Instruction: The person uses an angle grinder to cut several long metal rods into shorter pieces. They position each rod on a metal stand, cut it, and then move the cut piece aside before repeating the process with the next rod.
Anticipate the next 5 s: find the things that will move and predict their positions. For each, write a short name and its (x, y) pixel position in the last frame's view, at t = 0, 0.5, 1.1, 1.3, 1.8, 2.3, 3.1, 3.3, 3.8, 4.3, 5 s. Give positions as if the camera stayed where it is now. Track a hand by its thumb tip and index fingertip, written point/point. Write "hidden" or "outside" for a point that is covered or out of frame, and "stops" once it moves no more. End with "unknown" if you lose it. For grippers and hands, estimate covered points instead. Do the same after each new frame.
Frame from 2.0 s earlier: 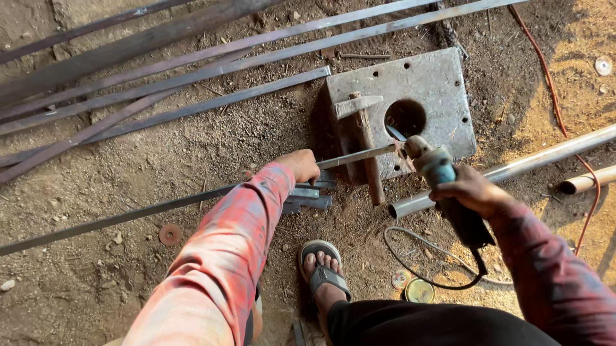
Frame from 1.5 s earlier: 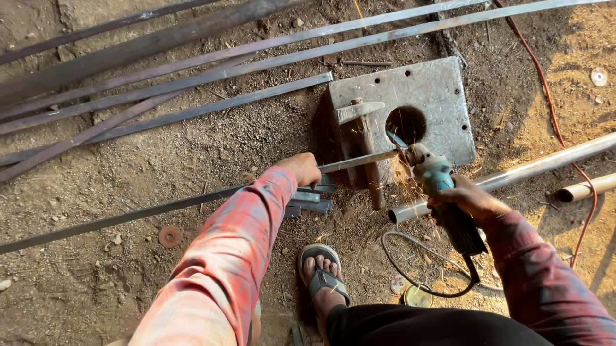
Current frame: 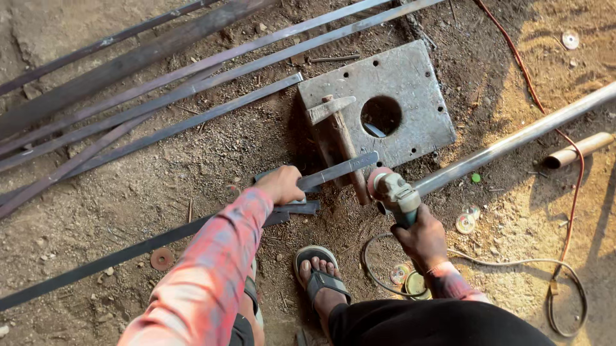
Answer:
teal and black corded angle grinder: (404, 207) (399, 195) (408, 187) (415, 173) (412, 182) (418, 188) (420, 184) (418, 188) (410, 185) (406, 192) (442, 198)
long flat dark steel bar with chalk marks: (193, 229) (194, 221) (190, 224) (190, 228) (153, 237) (137, 236) (164, 229) (174, 223) (174, 224) (176, 218) (208, 215)
left hand: (301, 197)/(297, 191) (296, 189)/(287, 185) (298, 194)/(286, 190) (301, 197)/(289, 188) (293, 195)/(286, 192) (291, 196)/(286, 199) (293, 198)/(289, 200) (294, 198)/(289, 200) (295, 197)/(292, 198) (295, 194)/(291, 195) (313, 175)/(307, 172)
right hand: (395, 226)/(413, 209) (392, 214)/(410, 196) (399, 205)/(417, 186) (404, 193)/(420, 174) (401, 196)/(416, 178) (409, 202)/(419, 183) (410, 202)/(411, 189) (413, 200)/(405, 190) (401, 201)/(416, 178) (397, 210)/(418, 197) (435, 208)/(436, 196)

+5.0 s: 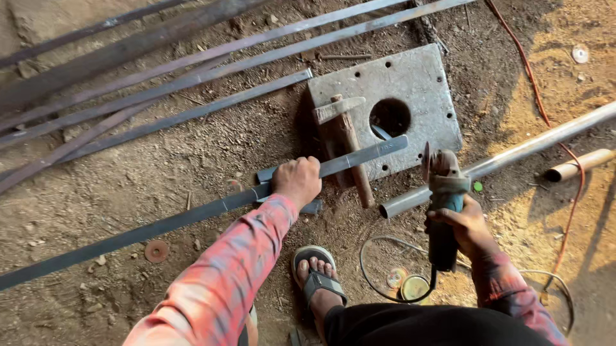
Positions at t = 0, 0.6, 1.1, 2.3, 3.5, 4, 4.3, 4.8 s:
teal and black corded angle grinder: (445, 202) (421, 205) (411, 197) (414, 187) (411, 178) (411, 185) (410, 179) (411, 188)
left hand: (315, 174)/(309, 171) (310, 168)/(309, 170) (307, 167)/(307, 161) (310, 170)/(312, 153) stops
right hand: (438, 211)/(438, 199) (417, 218)/(408, 203) (405, 207)/(401, 190) (408, 198)/(404, 187) (407, 188)/(405, 180) (408, 194)/(403, 188) (406, 189)/(404, 179) (407, 199)/(403, 189)

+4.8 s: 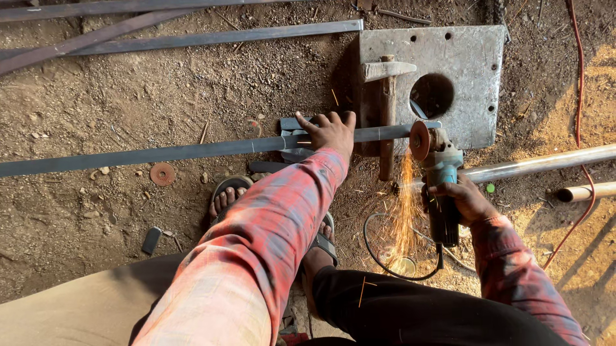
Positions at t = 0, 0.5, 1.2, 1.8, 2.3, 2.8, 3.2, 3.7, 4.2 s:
teal and black corded angle grinder: (441, 179) (443, 166) (444, 169) (443, 175) (441, 171) (438, 176) (440, 163) (439, 171) (440, 176)
right hand: (434, 189)/(430, 177) (435, 175)/(432, 167) (435, 178)/(432, 171) (434, 186)/(428, 177) (434, 179)/(429, 173) (431, 187)/(427, 173) (432, 173)/(430, 166) (432, 182)/(427, 175) (433, 187)/(429, 172)

